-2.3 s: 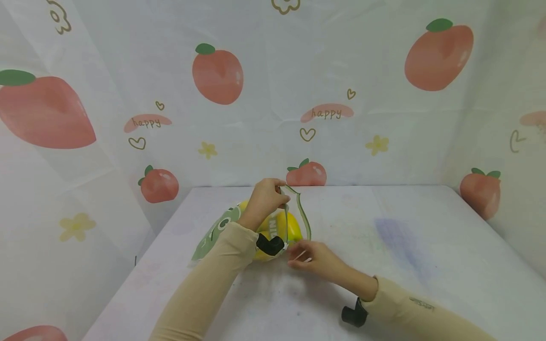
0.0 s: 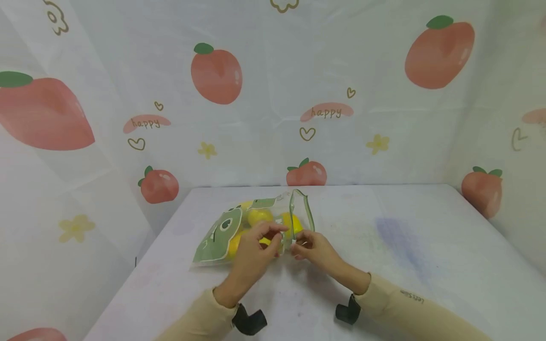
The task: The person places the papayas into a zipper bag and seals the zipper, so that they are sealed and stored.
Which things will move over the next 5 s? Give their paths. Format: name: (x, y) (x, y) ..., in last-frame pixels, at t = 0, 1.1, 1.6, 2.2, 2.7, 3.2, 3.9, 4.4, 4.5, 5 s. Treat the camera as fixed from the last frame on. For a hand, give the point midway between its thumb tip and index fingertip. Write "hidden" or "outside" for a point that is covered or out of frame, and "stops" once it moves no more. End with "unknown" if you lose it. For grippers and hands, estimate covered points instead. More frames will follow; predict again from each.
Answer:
clear zipper bag with green cartoon print: (255, 230) (256, 230) (257, 230) (256, 230) (256, 230) (259, 231) (263, 233) stops
left hand: (282, 236) (286, 252) (286, 246) (288, 248) (289, 251) (295, 264) (299, 271) (301, 279) (298, 283) (272, 263)
right hand: (289, 247) (295, 249) (294, 252) (294, 252) (294, 242) (306, 215) (312, 201) (316, 200) (316, 200) (315, 207)

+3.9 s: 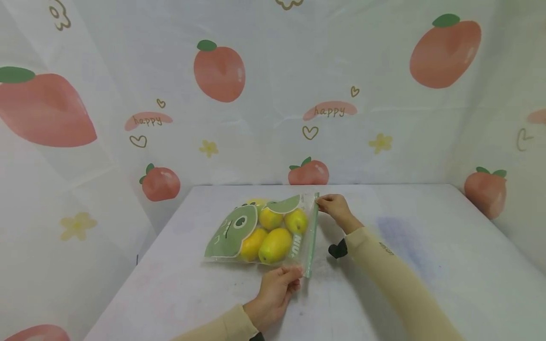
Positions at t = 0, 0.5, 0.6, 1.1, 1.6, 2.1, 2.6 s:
clear zipper bag with green cartoon print: (265, 232) (268, 233) (268, 233) (268, 234) (268, 235) (271, 235) (287, 233)
left hand: (302, 271) (304, 278) (301, 283) (275, 262) (218, 196) (203, 194) (227, 215)
right hand: (315, 201) (318, 200) (318, 200) (317, 206) (314, 222) (316, 224) (334, 216)

